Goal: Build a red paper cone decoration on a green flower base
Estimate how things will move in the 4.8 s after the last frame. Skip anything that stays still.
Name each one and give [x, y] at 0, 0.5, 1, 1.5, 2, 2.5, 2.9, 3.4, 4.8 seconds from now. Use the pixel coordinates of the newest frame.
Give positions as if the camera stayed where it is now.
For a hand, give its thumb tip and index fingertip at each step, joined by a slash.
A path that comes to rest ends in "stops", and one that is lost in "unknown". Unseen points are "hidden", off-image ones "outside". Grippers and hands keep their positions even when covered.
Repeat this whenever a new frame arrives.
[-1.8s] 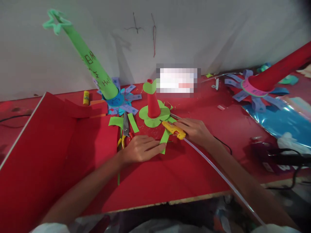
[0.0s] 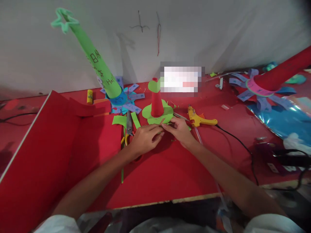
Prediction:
green paper strip: [162, 123] [161, 128] [166, 146] [158, 141] [158, 143] [156, 127] [154, 120] [156, 128] [156, 128]
left hand: [160, 133]/[163, 132] [158, 127]/[159, 125] [160, 126]/[156, 133] [154, 119]/[154, 121] [154, 118]/[154, 120] [149, 124]/[153, 120] [148, 127]/[150, 127] [149, 128]/[151, 128] [151, 130]/[156, 120]
right hand: [161, 125]/[162, 126] [161, 123]/[168, 130] [158, 123]/[169, 131] [161, 126]/[159, 125] [160, 127]/[156, 128] [161, 125]/[156, 126] [161, 125]/[160, 130] [167, 128]/[157, 128] [156, 137]/[154, 139]

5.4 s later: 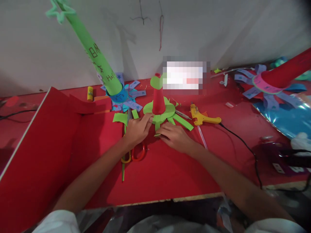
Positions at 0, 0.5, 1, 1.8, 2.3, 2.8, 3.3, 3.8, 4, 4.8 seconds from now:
yellow hot glue gun: [198, 116] [198, 116] [188, 120] [175, 125] [172, 125] stops
left hand: [151, 121]/[152, 118] [158, 130]/[156, 131] [158, 130]/[157, 131] [157, 131]/[161, 132] [158, 131]/[159, 132] stops
right hand: [160, 134]/[157, 136] [190, 114]/[181, 112] unknown

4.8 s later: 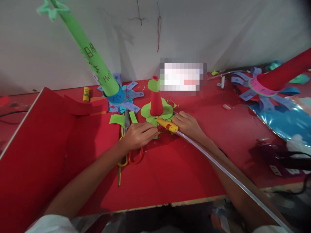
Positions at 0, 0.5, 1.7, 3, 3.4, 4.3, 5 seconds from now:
left hand: [157, 133]/[156, 133] [157, 132]/[156, 132] [152, 123]/[150, 125] [153, 124]/[154, 119] [153, 125]/[154, 120] [152, 125]/[152, 122] [152, 126]/[152, 122]
right hand: [172, 121]/[175, 126] [174, 122]/[177, 126] [169, 126]/[177, 128] [167, 129]/[176, 127] [168, 128]/[177, 127] [169, 126]/[177, 127] [169, 125]/[175, 126]

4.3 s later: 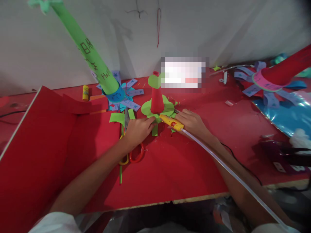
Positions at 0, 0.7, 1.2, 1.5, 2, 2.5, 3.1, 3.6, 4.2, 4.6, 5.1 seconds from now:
yellow hot glue gun: [173, 123] [171, 122] [174, 122] [173, 122] [168, 123] [169, 122] [169, 123] [168, 125] [168, 125] [178, 121] [186, 116]
left hand: [153, 123]/[153, 120] [152, 124]/[153, 120] [153, 124]/[153, 120] [153, 124]/[153, 120] [152, 124]/[153, 121] [152, 124]/[153, 121] [177, 143]/[190, 140] [179, 141]/[183, 140] [178, 140]/[182, 140] [158, 110]/[157, 105] [162, 98]/[161, 94]
right hand: [169, 124]/[177, 125] [170, 123]/[176, 124] [174, 122]/[178, 124] [168, 125]/[177, 125] [165, 124]/[172, 125] [165, 125]/[174, 125] [170, 122]/[173, 124] [171, 123]/[173, 127] [171, 124]/[173, 127] [175, 122]/[178, 122] [180, 118]/[184, 116]

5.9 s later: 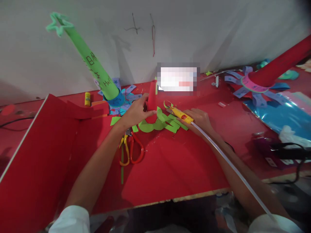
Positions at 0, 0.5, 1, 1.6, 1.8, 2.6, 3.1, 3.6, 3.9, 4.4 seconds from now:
yellow hot glue gun: [183, 116] [184, 116] [184, 117] [174, 126] [172, 127] [167, 129] [167, 129] [170, 128] [170, 129] [172, 131]
green paper strip: [135, 129] [135, 129] [134, 126] [139, 139] stops
left hand: [157, 110]/[154, 99] [155, 114]/[153, 103] [132, 120]/[132, 116] [141, 128]/[139, 124] [147, 114]/[146, 101] [155, 112]/[152, 103] [156, 112]/[154, 102] [156, 112]/[154, 102] [156, 112]/[154, 103] [144, 115]/[140, 118]
right hand: [178, 118]/[182, 118] [178, 118]/[183, 117] [179, 119]/[182, 118] [171, 126]/[174, 126] [169, 128]/[174, 127] [168, 129]/[171, 130] [169, 127]/[172, 130] [173, 126]/[177, 129] [172, 127]/[176, 130] [174, 127]/[175, 131]

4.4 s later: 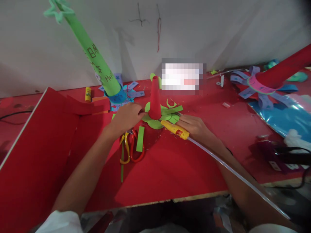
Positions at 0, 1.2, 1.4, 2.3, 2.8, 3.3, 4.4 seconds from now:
yellow hot glue gun: [176, 130] [200, 116] stops
green paper strip: [140, 139] [159, 127] [161, 123] [162, 132] [163, 133] [163, 133] [171, 146]
left hand: [146, 112]/[142, 116] [150, 122]/[153, 117] [154, 125]/[159, 122] [157, 118]/[154, 118] [157, 118]/[152, 120] [157, 118]/[154, 123] [159, 120]/[157, 114]
right hand: [176, 126]/[178, 131] [204, 116]/[205, 110] [180, 121]/[175, 111] [166, 128]/[158, 129] [164, 125]/[162, 125] [164, 126]/[160, 119] [161, 129]/[158, 129]

